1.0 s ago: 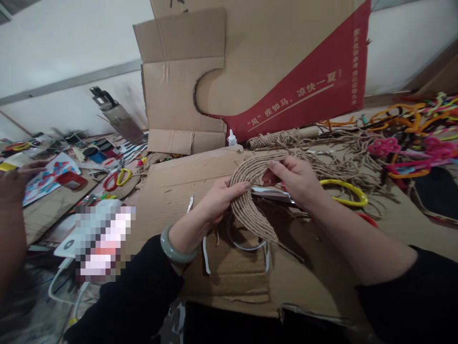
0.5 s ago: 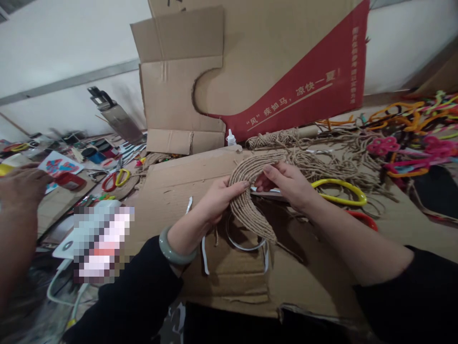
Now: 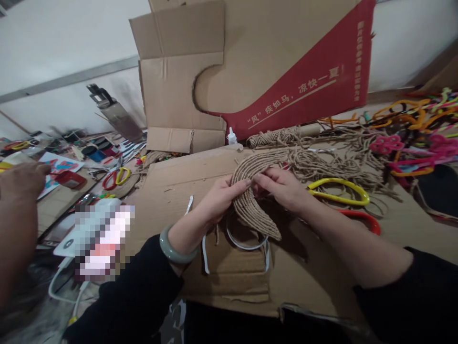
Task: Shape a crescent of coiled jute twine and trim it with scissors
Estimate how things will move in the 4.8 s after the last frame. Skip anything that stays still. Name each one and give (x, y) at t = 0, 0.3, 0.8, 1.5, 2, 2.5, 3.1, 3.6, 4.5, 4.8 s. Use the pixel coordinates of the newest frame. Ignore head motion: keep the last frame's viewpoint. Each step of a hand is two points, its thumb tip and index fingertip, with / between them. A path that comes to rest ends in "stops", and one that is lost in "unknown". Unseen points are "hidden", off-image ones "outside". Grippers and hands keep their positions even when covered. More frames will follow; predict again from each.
crescent of coiled jute twine: (243, 182) (240, 185) (240, 186) (230, 174) (234, 179) (237, 182) (235, 180) (235, 178) (237, 180) (241, 183)
left hand: (253, 181)/(254, 186) (250, 176)/(253, 184) (249, 175)/(251, 182) (233, 162)/(235, 168) (241, 168)/(242, 176) (246, 174)/(244, 183) (242, 169)/(248, 176) (242, 169)/(247, 172) (244, 171)/(249, 178) (249, 177)/(255, 183)
right hand: (251, 175)/(256, 192) (248, 180)/(256, 194) (246, 186)/(255, 195) (245, 193)/(234, 176) (250, 183)/(244, 187) (252, 188)/(251, 195) (269, 173)/(260, 174) (261, 174)/(257, 178) (261, 167)/(263, 172) (255, 171)/(263, 185)

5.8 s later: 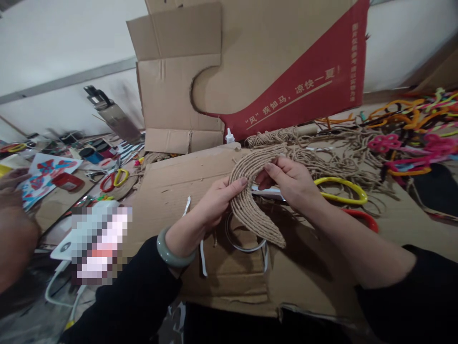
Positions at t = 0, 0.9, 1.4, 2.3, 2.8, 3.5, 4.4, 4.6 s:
crescent of coiled jute twine: (240, 183) (242, 182) (229, 177) (225, 167) (223, 163) (226, 165) (217, 159) (218, 159)
left hand: (250, 179)/(254, 184) (252, 182)/(252, 188) (238, 168)/(239, 173) (217, 156)/(231, 164) (232, 166)/(230, 172) (238, 169)/(239, 180) (229, 162)/(226, 170) (228, 162)/(226, 170)
right hand: (261, 161)/(261, 176) (278, 145)/(276, 161) (250, 178)/(247, 185) (248, 184)/(238, 176) (252, 182)/(241, 173) (249, 174)/(256, 191) (258, 167)/(256, 190) (254, 171)/(255, 189)

